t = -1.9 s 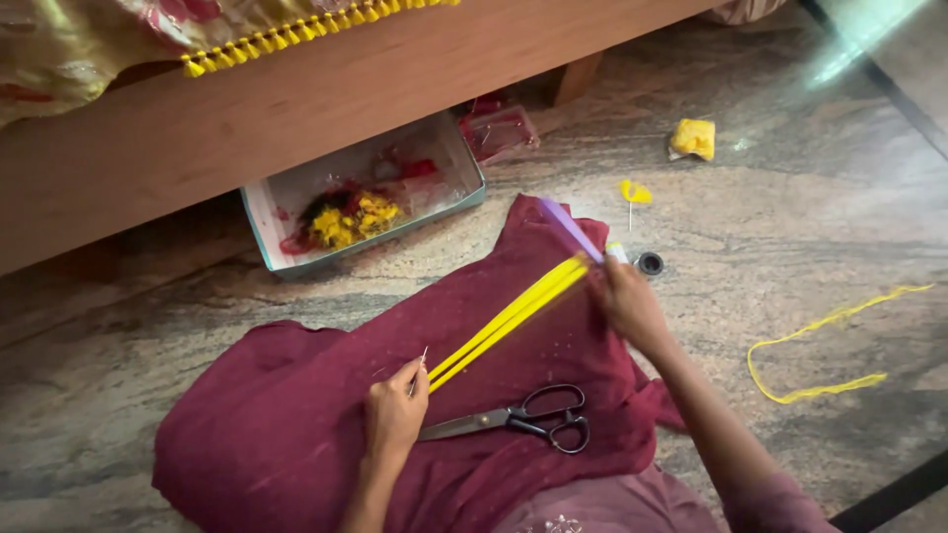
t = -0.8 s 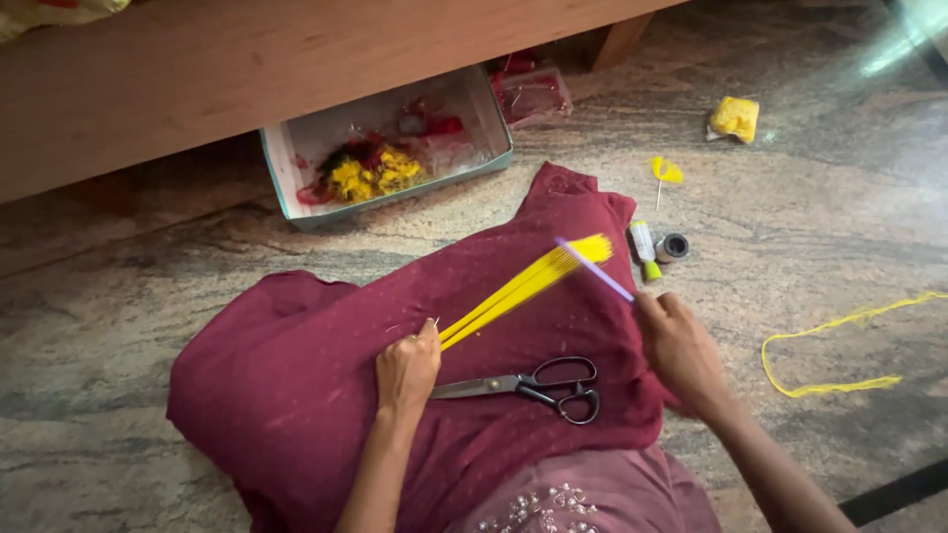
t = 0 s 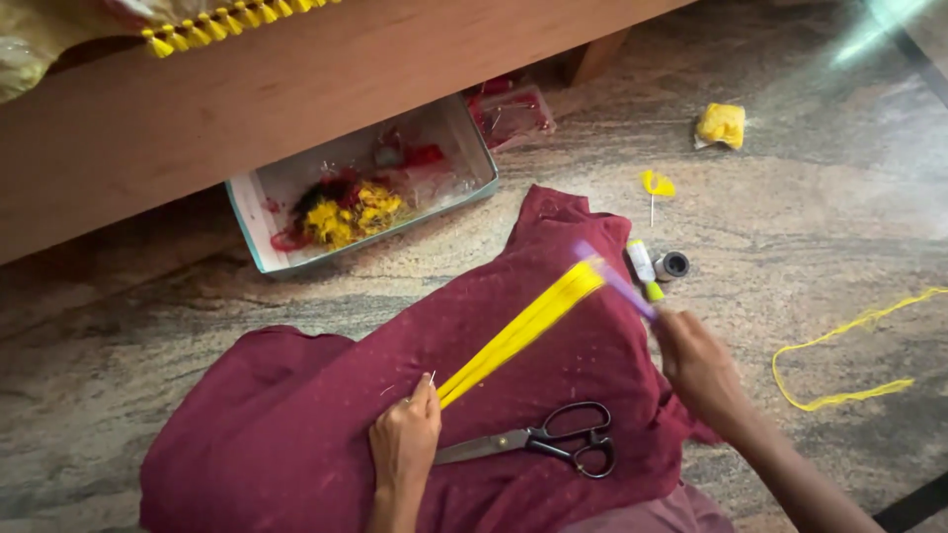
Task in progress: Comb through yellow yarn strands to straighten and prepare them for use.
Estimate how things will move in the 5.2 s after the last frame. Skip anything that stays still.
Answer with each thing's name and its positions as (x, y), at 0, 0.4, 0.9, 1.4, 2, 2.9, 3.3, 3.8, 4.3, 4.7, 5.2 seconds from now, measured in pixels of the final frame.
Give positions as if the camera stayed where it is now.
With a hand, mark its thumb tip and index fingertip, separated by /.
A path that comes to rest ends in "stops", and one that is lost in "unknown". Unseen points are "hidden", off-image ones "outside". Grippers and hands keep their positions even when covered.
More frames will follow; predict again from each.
purple comb: (622, 286) (623, 297) (521, 450) stops
bundle of yellow yarn strands: (521, 330) (515, 340) (494, 360) (379, 232) (375, 186) (369, 208) (356, 190) (362, 213) (346, 212) (338, 207) (332, 207)
left hand: (430, 388)/(426, 377) (425, 392)/(423, 380) (404, 355)/(415, 332) (262, 133)/(282, 131) (229, 86)/(240, 79) (286, 88)/(291, 82) (295, 86)/(301, 88) (212, 78)/(206, 70) (223, 90)/(213, 84) (223, 91)/(209, 83) (217, 87)/(205, 82)
right hand: (663, 329)/(659, 310) (664, 341)/(661, 324) (480, 331)/(476, 319) (323, 120)/(318, 129) (330, 106)/(326, 100) (337, 118)/(334, 108) (333, 83)/(332, 80) (321, 141)/(314, 136) (283, 132)/(281, 133) (272, 127)/(270, 123) (269, 127)/(267, 121)

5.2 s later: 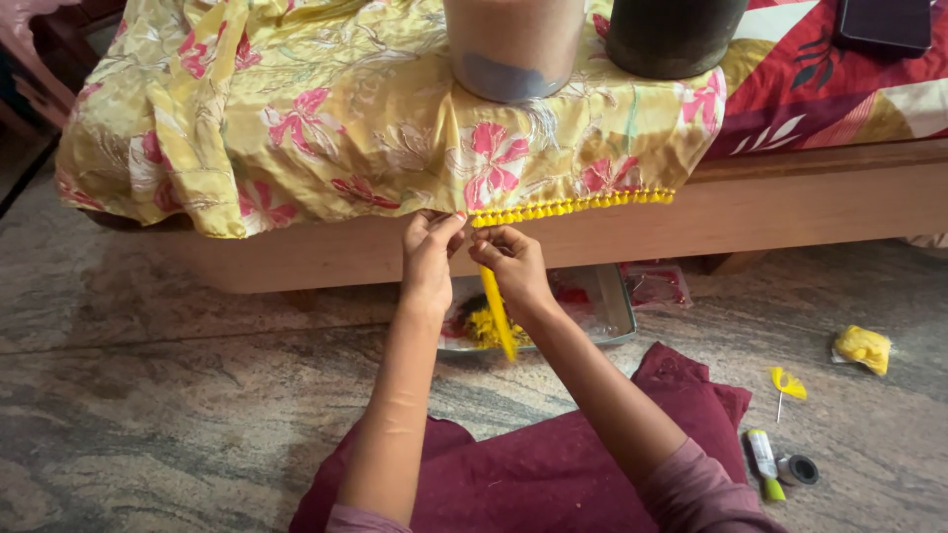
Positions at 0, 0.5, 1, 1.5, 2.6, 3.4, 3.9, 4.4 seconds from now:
bundle of yellow yarn strands: (498, 309) (500, 309) (493, 313) (492, 317) (502, 309) (484, 312) (479, 306) (484, 286)
left hand: (458, 215)/(449, 209) (460, 215)/(450, 208) (452, 211)/(457, 204) (462, 214)/(466, 222) (464, 217)/(466, 225) (456, 209)/(467, 213) (466, 214)/(472, 223) (471, 212)/(479, 204)
right hand: (475, 244)/(473, 239) (479, 242)/(476, 237) (477, 243)/(476, 243) (478, 245)/(476, 245) (485, 243)/(480, 238) (479, 239)/(475, 238) (482, 233)/(479, 230) (492, 208)/(492, 201)

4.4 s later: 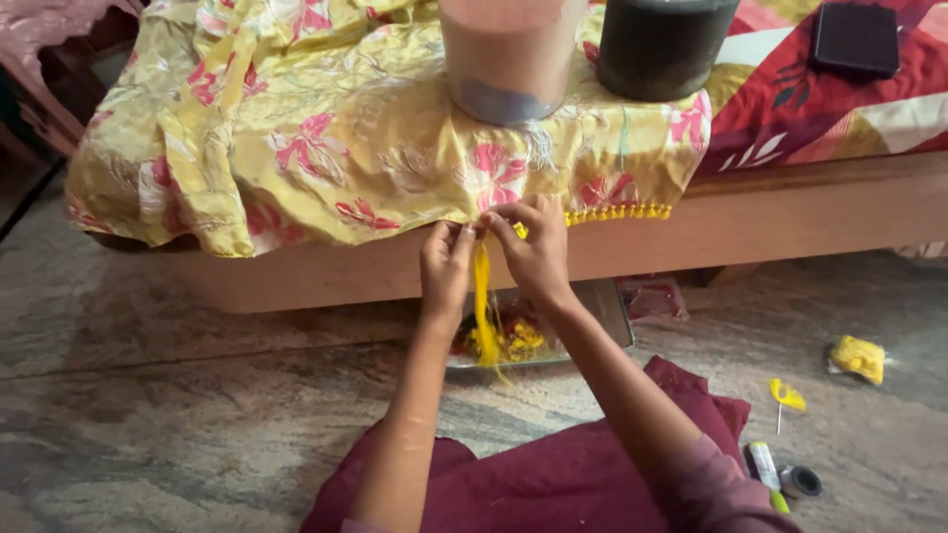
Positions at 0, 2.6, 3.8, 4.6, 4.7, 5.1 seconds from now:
bundle of yellow yarn strands: (483, 298) (501, 129) (463, 305) (482, 287) stops
left hand: (469, 225)/(477, 217) (472, 236)/(482, 222) (463, 231)/(451, 235) (470, 230)/(477, 234) (471, 228)/(477, 235) (462, 222)/(473, 225)

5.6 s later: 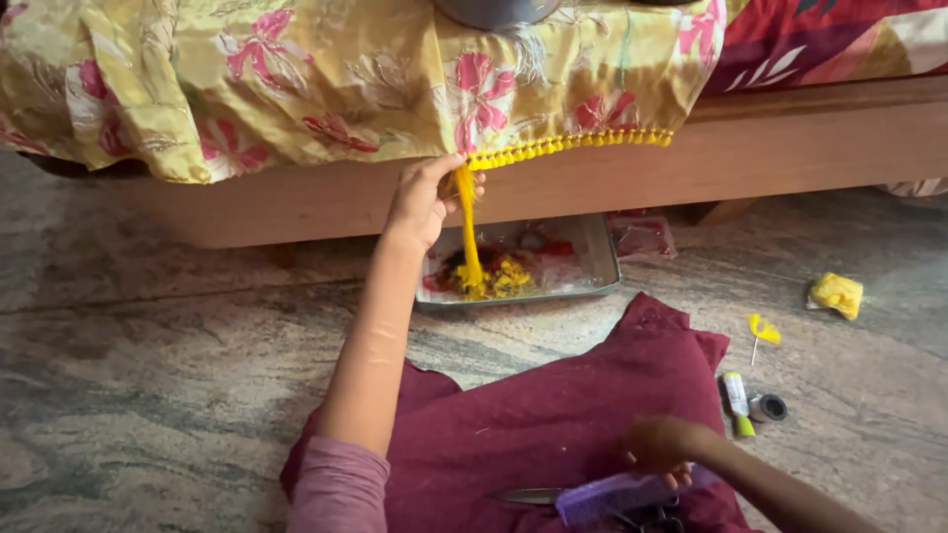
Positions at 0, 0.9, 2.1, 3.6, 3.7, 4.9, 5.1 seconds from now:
purple comb: (634, 493) (557, 415) (569, 158) (552, 448) stops
bundle of yellow yarn strands: (468, 225) (472, 225) (476, 240) (464, 237) (461, 240) stops
left hand: (454, 157)/(464, 162) (459, 154)/(470, 160) (464, 164)/(475, 170) (467, 189)/(478, 191) (468, 190)/(477, 190) (455, 183)/(455, 180) (456, 184)/(455, 180)
right hand: (643, 465)/(640, 469) (538, 406)/(542, 386) (545, 182)/(518, 174) (520, 292)/(510, 285) (505, 239)/(494, 221) (476, 204)/(465, 196) (523, 190)/(518, 179)

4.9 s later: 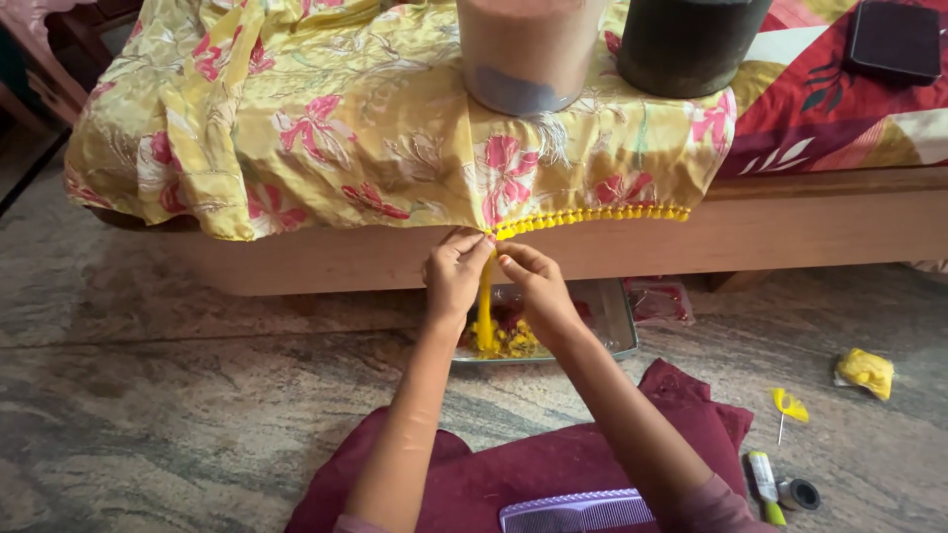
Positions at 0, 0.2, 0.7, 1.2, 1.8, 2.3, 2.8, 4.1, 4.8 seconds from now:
bundle of yellow yarn strands: (486, 295) (491, 297) (490, 295) (486, 290) (481, 292) (478, 295) (476, 297) (465, 290) (469, 290)
left hand: (489, 238)/(488, 235) (489, 240)/(489, 235) (485, 238)/(487, 233) (481, 234)/(483, 230) (477, 233)/(473, 229) (477, 238)/(473, 234) (471, 237)/(468, 235) (464, 237)/(461, 237) (463, 240)/(461, 239)
right hand: (507, 258)/(496, 249) (552, 247)/(548, 236) (540, 176)/(536, 168) (536, 203)/(533, 200) (587, 208)/(588, 213) unknown

